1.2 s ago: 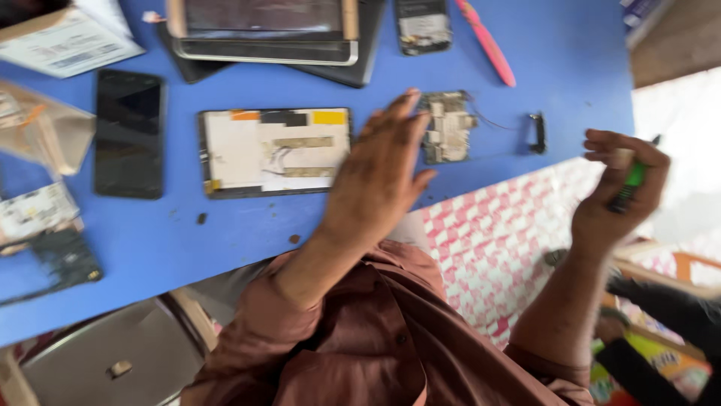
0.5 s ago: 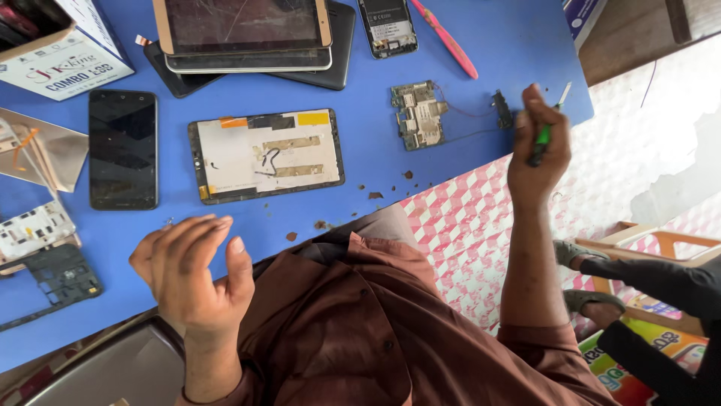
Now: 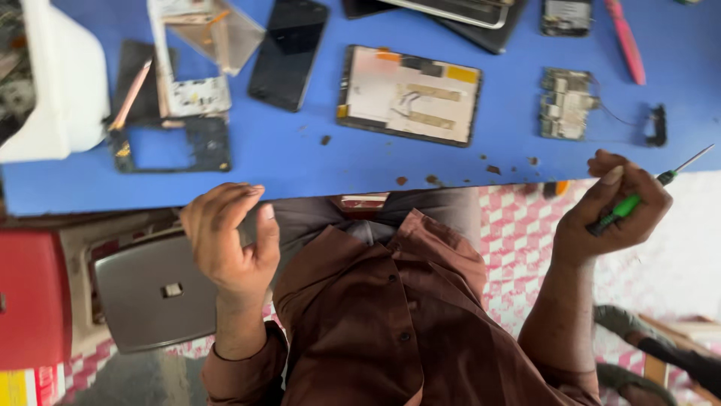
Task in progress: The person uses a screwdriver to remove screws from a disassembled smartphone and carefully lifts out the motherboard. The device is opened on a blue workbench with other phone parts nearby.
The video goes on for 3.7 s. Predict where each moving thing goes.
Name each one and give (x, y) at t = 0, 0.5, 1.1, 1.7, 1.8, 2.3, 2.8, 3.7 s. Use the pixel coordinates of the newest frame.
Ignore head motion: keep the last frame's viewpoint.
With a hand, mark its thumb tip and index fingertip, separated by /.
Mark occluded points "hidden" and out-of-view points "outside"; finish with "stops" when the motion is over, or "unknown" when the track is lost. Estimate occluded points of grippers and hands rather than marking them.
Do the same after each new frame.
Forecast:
green and black screwdriver: (633, 201) (449, 99) (449, 92) (454, 92) (453, 91) (454, 100) (454, 94) (456, 94)
tablet display panel with orange and yellow tape: (409, 96) (384, 90) (385, 94) (384, 92) (386, 89) (391, 89) (392, 84) (395, 77)
left hand: (267, 200)/(256, 191) (278, 239)/(261, 228) (334, 128)/(306, 109) (292, 93)/(284, 95) (269, 99)/(260, 95) (256, 133)/(250, 124) (243, 148)/(241, 132) (187, 181)/(147, 122)
right hand: (621, 171)/(628, 170) (403, 144)/(420, 84) (401, 144)/(417, 84) (402, 140)/(423, 86) (403, 137)/(425, 85) (405, 130)/(429, 87) (408, 129)/(430, 88) (409, 124)/(432, 86)

